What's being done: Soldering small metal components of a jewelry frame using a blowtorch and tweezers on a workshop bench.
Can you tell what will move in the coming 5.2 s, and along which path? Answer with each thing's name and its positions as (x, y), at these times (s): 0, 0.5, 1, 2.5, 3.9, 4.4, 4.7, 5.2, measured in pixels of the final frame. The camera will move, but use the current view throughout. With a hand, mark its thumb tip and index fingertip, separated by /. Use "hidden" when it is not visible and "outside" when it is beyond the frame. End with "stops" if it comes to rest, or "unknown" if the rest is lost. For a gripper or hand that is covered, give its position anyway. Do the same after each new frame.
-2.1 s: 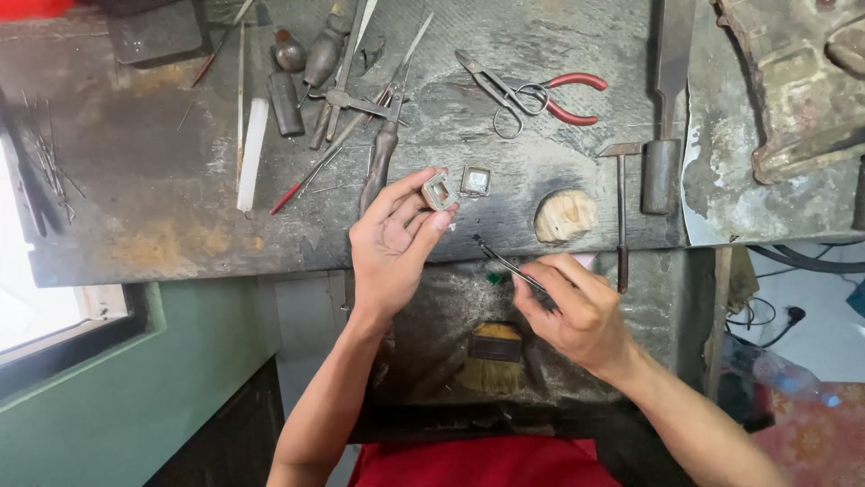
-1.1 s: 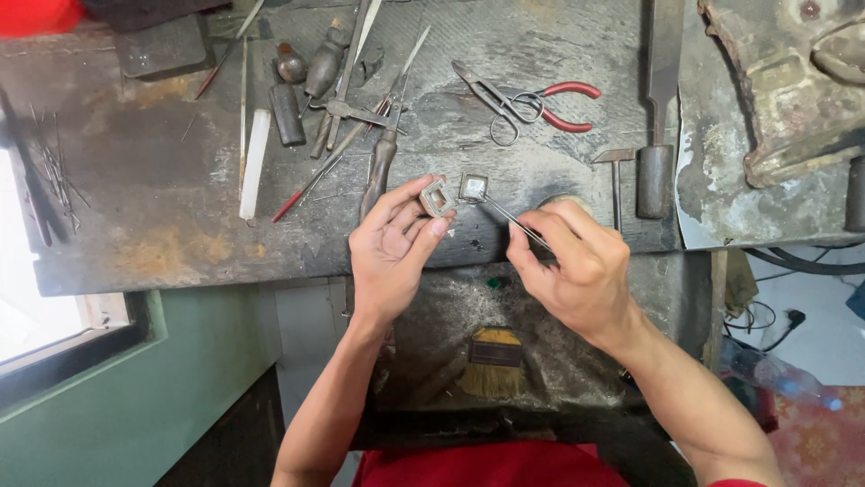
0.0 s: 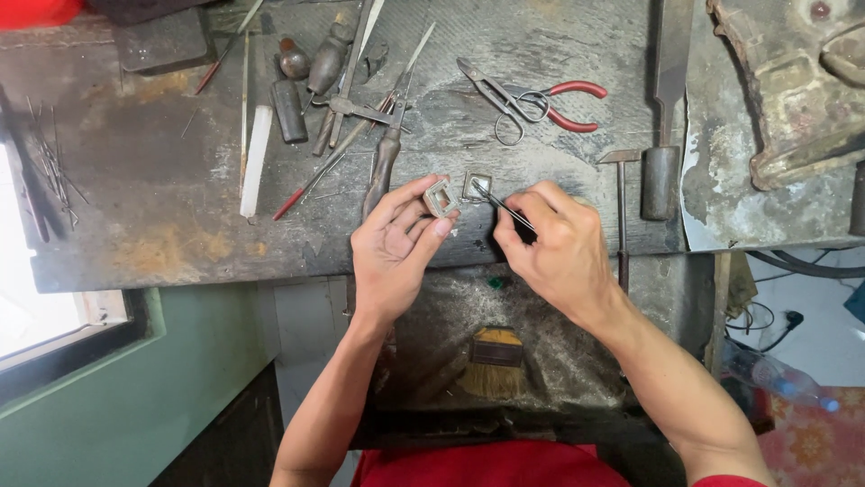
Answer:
steel tweezers: (510, 210) (517, 228) (495, 236) stops
right hand: (504, 208)/(508, 208) (511, 223)/(514, 227) (497, 237)/(498, 240) (496, 236)/(496, 242) (497, 237)/(499, 238) (497, 239)/(501, 241) stops

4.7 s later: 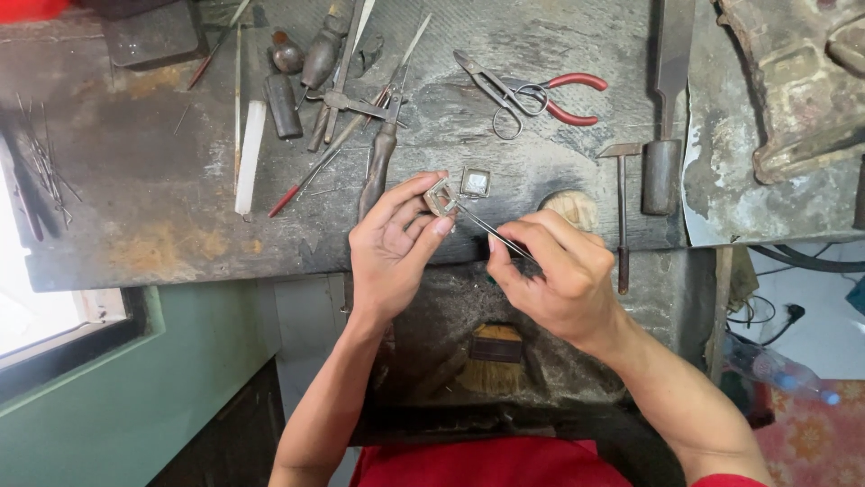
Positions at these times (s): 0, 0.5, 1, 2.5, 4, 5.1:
steel tweezers: (495, 234) (495, 237) (525, 224) (503, 225) (519, 160) (481, 138)
right hand: (497, 236)/(501, 238) (496, 238)/(503, 242) (520, 220)/(524, 220) (504, 224)/(507, 220) (534, 164)/(529, 156) (505, 158)/(500, 137)

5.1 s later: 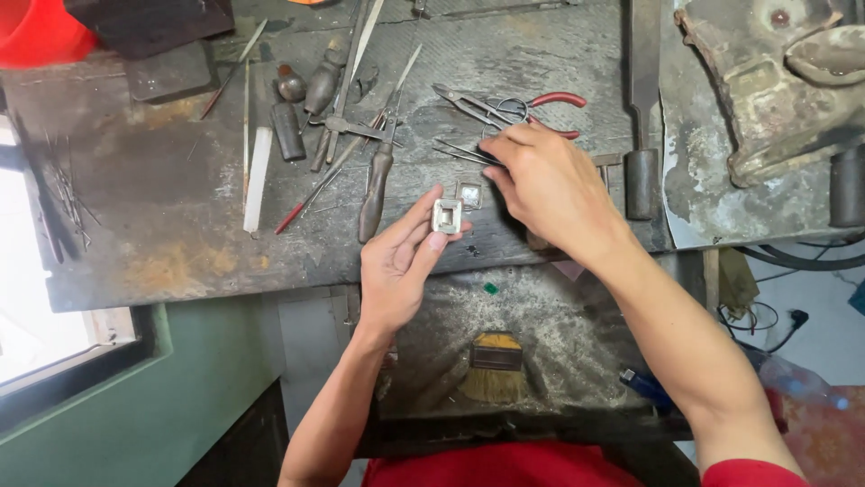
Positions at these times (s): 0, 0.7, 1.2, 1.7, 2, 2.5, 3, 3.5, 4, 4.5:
square metal jewelry frame: (447, 216) (436, 220) (446, 223) (450, 223) (452, 226) stops
steel tweezers: (472, 154) (548, 184) (564, 188) (557, 195) (555, 196) (531, 210) stops
left hand: (442, 236)/(441, 192) (450, 238)/(433, 200) (450, 239)/(433, 198) (451, 239)/(444, 203) (457, 242)/(446, 210) stops
right hand: (495, 172)/(489, 152) (519, 183)/(527, 180) (573, 186)/(555, 176) (563, 194)/(548, 185) (543, 206)/(552, 187) (515, 216)/(525, 208) (513, 216)/(520, 209) stops

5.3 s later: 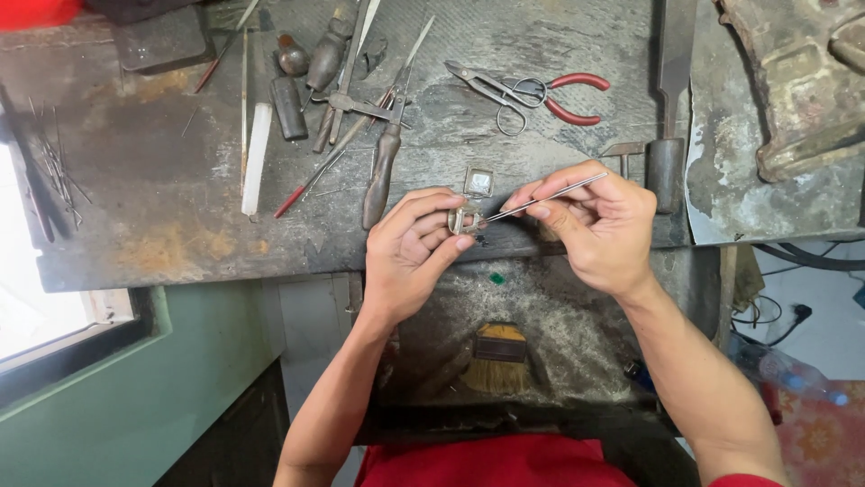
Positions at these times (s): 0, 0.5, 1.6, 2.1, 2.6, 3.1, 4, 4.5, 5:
square metal jewelry frame: (464, 221) (467, 219) (464, 221) (514, 263) (529, 268) (581, 256) (814, 167) (813, 150) (808, 151)
steel tweezers: (546, 198) (577, 183) (529, 64) stops
left hand: (465, 235)/(457, 202) (468, 238)/(458, 197) (466, 240)/(456, 205) (514, 285)/(509, 244) (522, 289)/(525, 244) (563, 276)/(573, 233) (619, 281)/(637, 247) (621, 292)/(636, 265) (626, 297)/(637, 270)
right hand: (529, 201)/(536, 194) (559, 188)/(578, 177) (529, 117)/(532, 102) (540, 297)/(551, 252) (545, 296)/(556, 265) (585, 282)/(607, 250) (798, 178)/(840, 172) (791, 164)/(833, 153) (787, 164)/(828, 152)

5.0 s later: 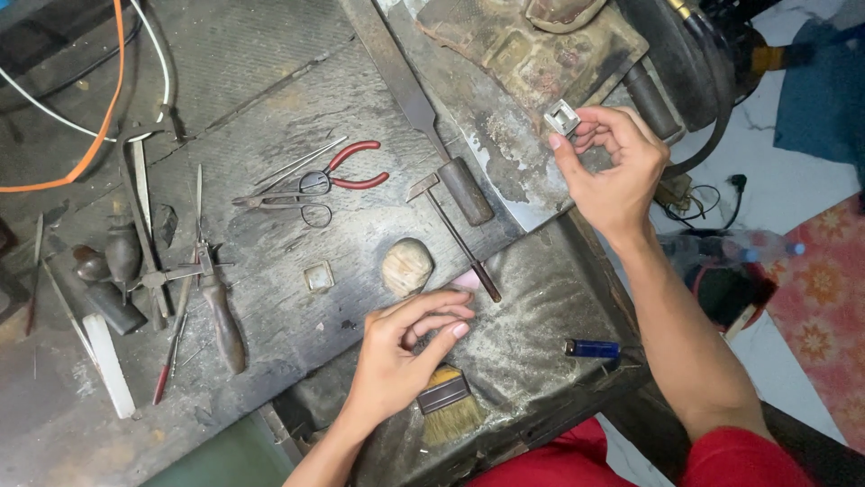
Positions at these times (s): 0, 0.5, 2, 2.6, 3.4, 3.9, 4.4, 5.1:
left hand: (467, 329)/(468, 299) (467, 330)/(467, 299) (466, 332)/(469, 303) (491, 307)/(490, 277) (570, 141)/(551, 83) (566, 139)/(551, 89) stops
right hand: (556, 134)/(576, 113) (555, 137)/(576, 114) (553, 136)/(574, 111) (568, 132)/(575, 98) (572, 136)/(565, 94) (573, 130)/(560, 91) (572, 131)/(567, 91) (574, 134)/(568, 87)

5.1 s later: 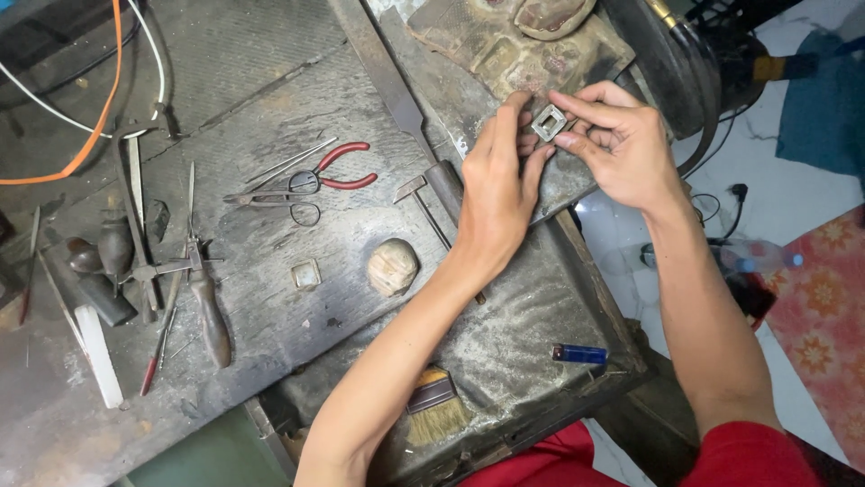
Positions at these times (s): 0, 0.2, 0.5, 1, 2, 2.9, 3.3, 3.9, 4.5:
steel tweezers: (292, 161) (292, 161) (292, 161) (292, 161) hidden (105, 334) (178, 349) (174, 372) hidden
small metal scissors: (276, 199) (276, 199) (276, 199) (276, 199) (285, 190) (85, 347) (157, 352) (152, 362) hidden
red-handled pliers: (327, 170) (327, 170) (327, 170) (327, 170) (329, 171) (364, 189) (343, 244) (205, 379) (158, 365)
left hand: (550, 147)/(531, 101) (551, 148)/(533, 102) (550, 167)/(536, 115) (488, 323)/(499, 308) (270, 208)/(264, 179) (30, 375)/(72, 328) (103, 348)/(166, 320) (110, 348)/(170, 333) (154, 378)/(142, 361)
right hand: (558, 139)/(552, 93) (557, 142)/(555, 90) (565, 142)/(571, 89) (478, 204)/(470, 184) (358, 201)/(333, 160) (365, 240)/(374, 187) (348, 288)/(356, 252) (188, 438)/(226, 424) (144, 427)/(184, 391)

